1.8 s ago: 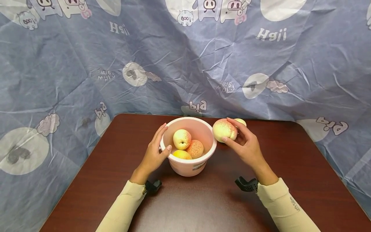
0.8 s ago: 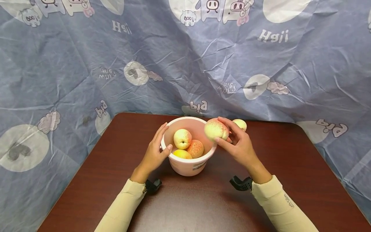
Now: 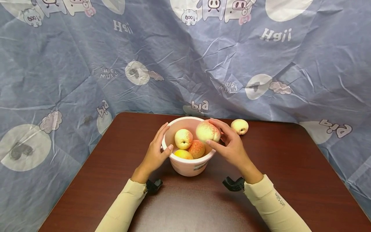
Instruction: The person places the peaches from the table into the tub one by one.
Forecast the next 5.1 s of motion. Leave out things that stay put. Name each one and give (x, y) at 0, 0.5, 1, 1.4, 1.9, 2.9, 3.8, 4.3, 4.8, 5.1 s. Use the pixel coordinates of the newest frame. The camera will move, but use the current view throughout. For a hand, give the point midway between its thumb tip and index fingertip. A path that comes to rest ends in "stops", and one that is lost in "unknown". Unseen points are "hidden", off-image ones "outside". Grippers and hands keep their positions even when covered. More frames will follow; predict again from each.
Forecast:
large yellow and pink peach: (208, 132) (203, 134) (200, 134) (199, 135) (198, 137) (200, 150) stops
right hand: (213, 132) (207, 134) (203, 136) (202, 137) (199, 140) (200, 138) (199, 139) (199, 139) (200, 138) (203, 135)

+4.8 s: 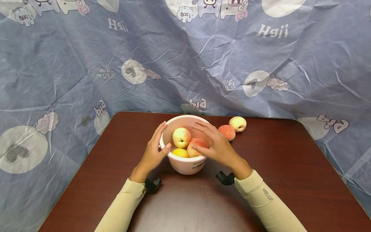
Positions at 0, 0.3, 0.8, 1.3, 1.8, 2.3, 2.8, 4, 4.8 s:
right hand: (197, 137) (200, 134) (210, 127) (221, 122) (223, 123) (225, 124) (226, 124) (228, 125) (227, 129)

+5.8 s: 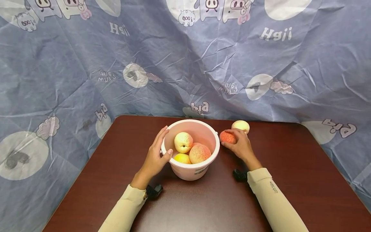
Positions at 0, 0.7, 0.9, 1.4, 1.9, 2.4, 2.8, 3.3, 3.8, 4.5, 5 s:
red speckled peach: (228, 138) (229, 138) (229, 138) (229, 138) (229, 139) (229, 136) (228, 133) (228, 132) (230, 130) (230, 128) (229, 126)
right hand: (229, 137) (230, 137) (231, 137) (231, 138) (231, 138) (231, 135) (231, 133) (231, 131) (233, 129) (233, 127) (232, 125)

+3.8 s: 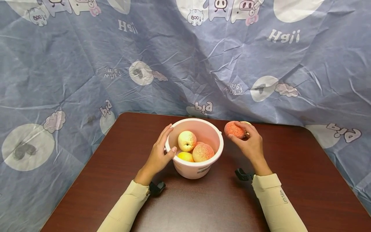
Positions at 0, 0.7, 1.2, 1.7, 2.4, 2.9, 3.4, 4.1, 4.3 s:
red speckled peach: (235, 130) (236, 128) (234, 126) (233, 123) (225, 123) (219, 125) (213, 127) (202, 131) (200, 131)
right hand: (237, 130) (238, 127) (238, 125) (236, 123) (229, 123) (222, 126) (215, 129) (205, 133) (203, 134)

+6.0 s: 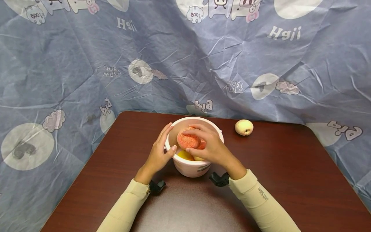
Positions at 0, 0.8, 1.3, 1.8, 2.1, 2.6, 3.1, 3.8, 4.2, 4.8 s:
red speckled peach: (188, 139) (183, 150) stops
right hand: (190, 141) (187, 141) (188, 141) (188, 140) (189, 139) (194, 134) (201, 127) (217, 117) (226, 115) (234, 114)

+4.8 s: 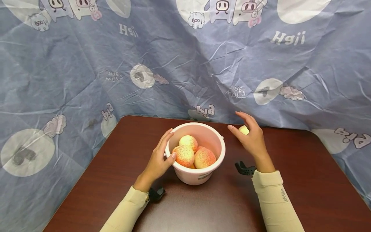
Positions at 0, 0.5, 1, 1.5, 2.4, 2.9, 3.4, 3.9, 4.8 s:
right hand: (236, 120) (245, 121) (251, 120) (253, 120) (255, 125) (254, 126) (254, 127) (253, 128) (251, 129)

